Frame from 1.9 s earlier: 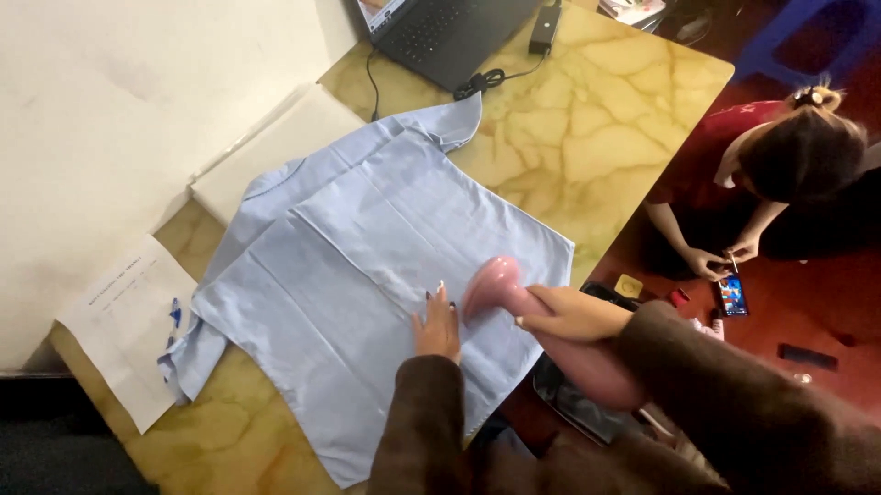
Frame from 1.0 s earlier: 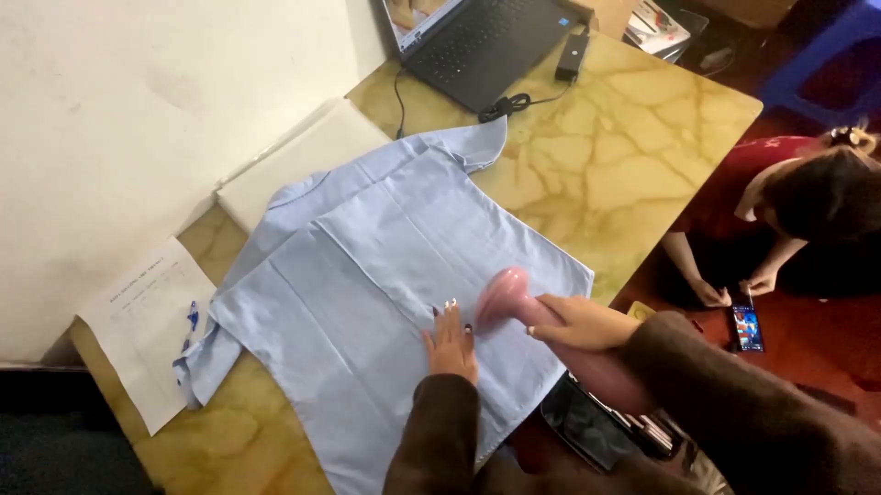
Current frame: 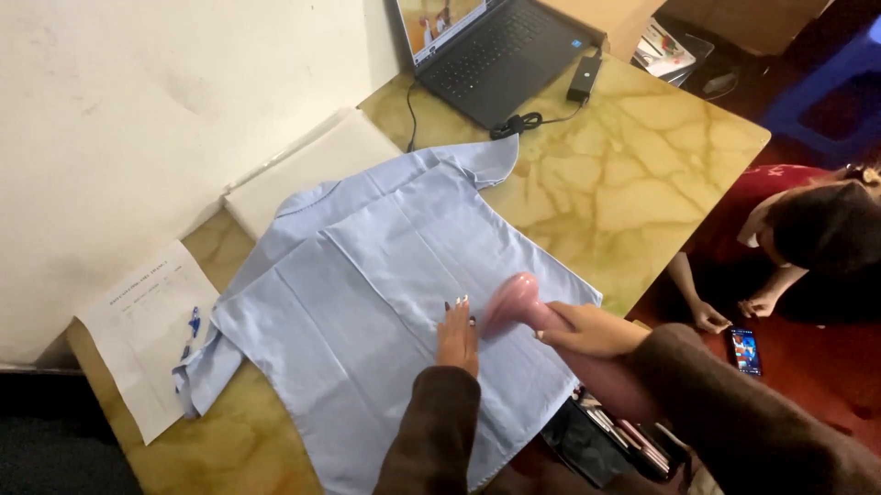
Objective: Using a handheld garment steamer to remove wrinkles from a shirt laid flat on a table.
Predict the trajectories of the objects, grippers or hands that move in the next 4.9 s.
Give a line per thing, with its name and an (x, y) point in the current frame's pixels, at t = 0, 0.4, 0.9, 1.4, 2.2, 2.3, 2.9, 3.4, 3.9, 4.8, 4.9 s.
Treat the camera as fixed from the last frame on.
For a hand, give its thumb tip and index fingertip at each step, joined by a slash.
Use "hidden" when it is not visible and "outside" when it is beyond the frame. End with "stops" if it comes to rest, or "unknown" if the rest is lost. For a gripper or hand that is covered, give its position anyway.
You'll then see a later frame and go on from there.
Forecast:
pink handheld garment steamer: (570, 344) (608, 376) (594, 351) (603, 357) (571, 292) (591, 306) (564, 264) (525, 235) (644, 334) (494, 280) (514, 292)
left hand: (475, 325)/(467, 301) (492, 329)/(483, 304) (489, 331)/(473, 304) (491, 323)/(477, 297) (500, 332)/(480, 300) (503, 331)/(483, 300) (484, 315)/(468, 291) (489, 320)/(461, 293) (490, 318)/(464, 294) (443, 328)/(428, 301) (448, 330)/(433, 302)
right hand: (536, 337)/(537, 315) (575, 371)/(577, 348) (563, 345)/(566, 330) (572, 346)/(585, 345) (543, 283)/(543, 278) (562, 296)/(565, 291) (533, 258)/(530, 249) (474, 202)/(494, 237) (611, 324)/(622, 320) (463, 266)/(472, 261) (482, 280)/(489, 276)

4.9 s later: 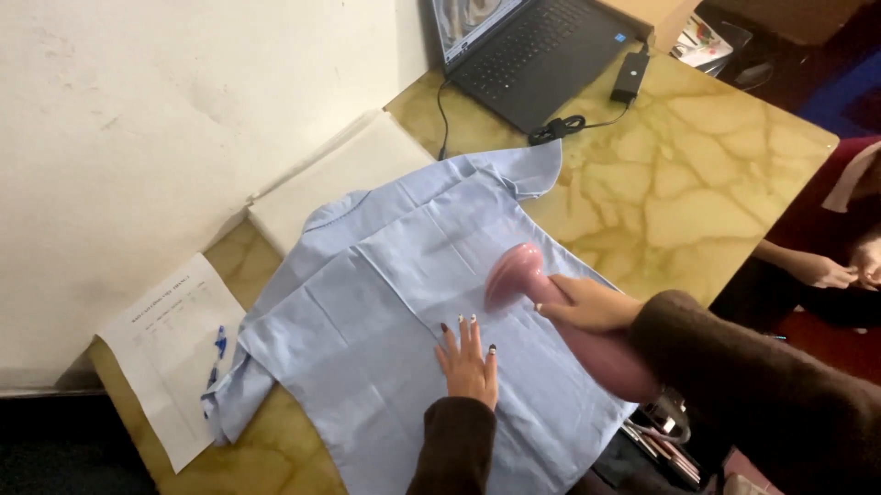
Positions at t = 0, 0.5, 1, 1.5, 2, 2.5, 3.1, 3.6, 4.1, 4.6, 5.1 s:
pink handheld garment steamer: (573, 320) (745, 457) (557, 344) (495, 308) (653, 446) (678, 465) outside (589, 370) (682, 452) (597, 378) (483, 301)
left hand: (490, 352)/(473, 321) (506, 354)/(495, 324) (473, 365)/(450, 338) (469, 367)/(442, 340) (490, 370)/(473, 341) (503, 363)/(497, 335) (533, 390)/(521, 356) (490, 373)/(474, 339) (516, 371)/(494, 339) (480, 362)/(467, 336) (461, 364)/(435, 339)
right hand: (538, 308)/(542, 300) (695, 443)/(702, 426) (525, 318)/(530, 325) (465, 297)/(475, 291) (612, 445)/(603, 405) (638, 460)/(626, 409) outside/(651, 444) (547, 367)/(548, 334) (645, 449)/(630, 406) (557, 372)/(555, 337) (455, 288)/(462, 285)

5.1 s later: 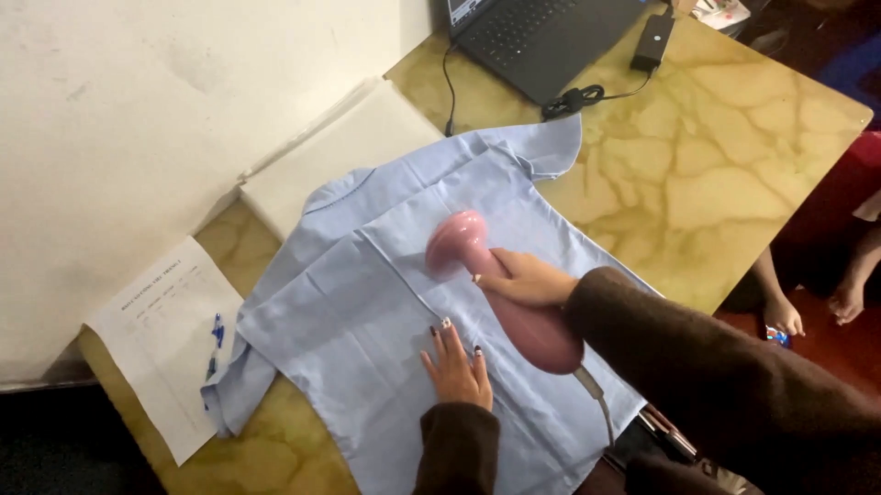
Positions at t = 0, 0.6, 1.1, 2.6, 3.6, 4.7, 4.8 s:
pink handheld garment steamer: (505, 290) (651, 421) outside (728, 493) (700, 439) (675, 460) outside
left hand: (476, 353)/(449, 326) (496, 351)/(475, 321) (530, 354)/(515, 321) (561, 357)/(561, 321) (558, 353)/(552, 317) (536, 381)/(510, 341) (524, 379)/(499, 342)
right hand: (477, 277)/(481, 272) (609, 415)/(615, 395) outside/(692, 466) (686, 469)/(688, 447) (666, 415)/(667, 398) (634, 441)/(638, 427) (639, 449)/(641, 429)

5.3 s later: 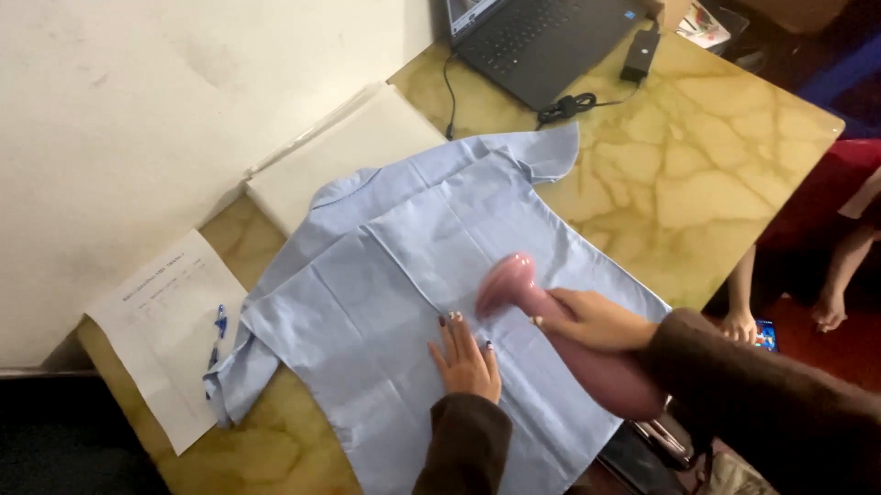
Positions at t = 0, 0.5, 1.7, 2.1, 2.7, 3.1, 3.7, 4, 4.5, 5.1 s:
pink handheld garment steamer: (570, 334) (499, 263) (765, 489) (627, 305) (667, 363) (713, 434) (628, 336) (636, 343) (670, 388) (650, 379)
left hand: (489, 348)/(459, 318) (488, 348)/(454, 319) (525, 335)/(505, 303) (489, 277)/(477, 250) (520, 290)/(513, 258) (525, 290)/(518, 258) (499, 277)/(502, 252) (501, 291)/(517, 259) (538, 295)/(532, 261) (540, 294)/(537, 260)
right hand: (537, 319)/(538, 316) (472, 248)/(477, 250) (717, 476)/(712, 447) (595, 294)/(593, 283) (636, 344)/(645, 344) (676, 408)/(688, 412) (605, 312)/(613, 324) (611, 319)/(622, 335) (643, 363)/(656, 373) (632, 353)/(638, 363)

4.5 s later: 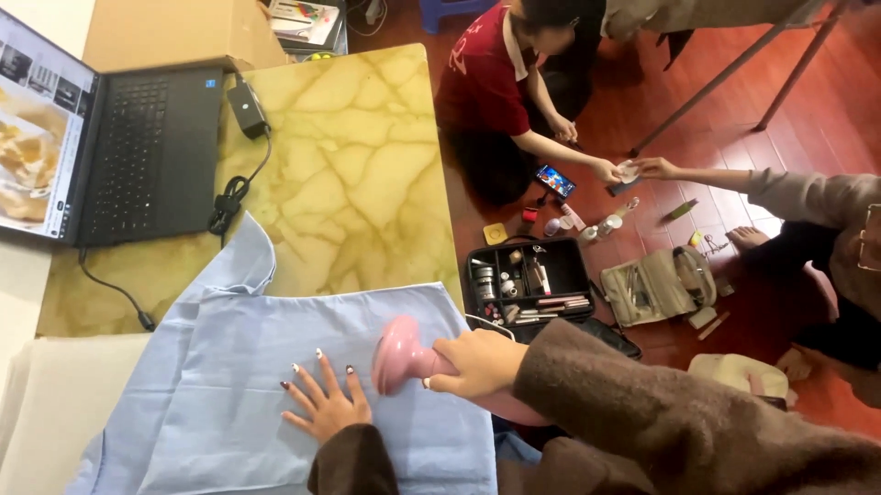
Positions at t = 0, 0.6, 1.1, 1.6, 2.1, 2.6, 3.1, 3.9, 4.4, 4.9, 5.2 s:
pink handheld garment steamer: (465, 374) (450, 379) (430, 377) (368, 340) (448, 330) (275, 318) (395, 296) (269, 363) (374, 342) (514, 322) (334, 332)
left hand: (350, 374)/(318, 356) (349, 373)/(319, 353) (339, 377)/(317, 350) (333, 389)/(302, 371) (337, 377)/(304, 363) (328, 378)/(285, 379) (330, 374)/(285, 379) (227, 426)/(205, 415) (284, 389)/(258, 379) (293, 385)/(258, 376) (257, 383)/(226, 377)
right hand: (428, 384)/(452, 367) (414, 386)/(439, 371) (393, 378)/(422, 371) (332, 352)/(352, 338) (407, 346)/(429, 329) (229, 349)/(259, 326) (351, 320)/(374, 302) (215, 390)/(234, 357) (336, 371)/(336, 346) (465, 346)/(473, 324) (285, 368)/(296, 334)

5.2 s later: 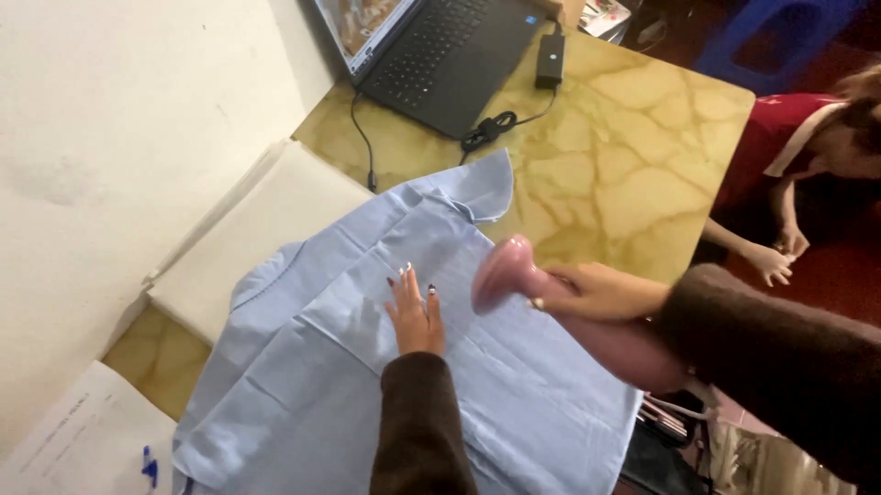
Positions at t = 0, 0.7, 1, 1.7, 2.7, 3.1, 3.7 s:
pink handheld garment steamer: (578, 311) (651, 347) (783, 445) (502, 345) (620, 425) (475, 362) outside
left hand: (432, 293)/(409, 269) (464, 304)/(446, 275) (460, 299)/(445, 273) (397, 336)/(397, 312) (412, 341)/(386, 317) (421, 397)/(392, 375) (456, 398)/(417, 369)
right hand: (524, 310)/(525, 285) (603, 331)/(591, 317) (721, 426)/(725, 419) (459, 342)/(465, 310) (571, 431)/(560, 379) (431, 367)/(433, 328) outside/(649, 474)

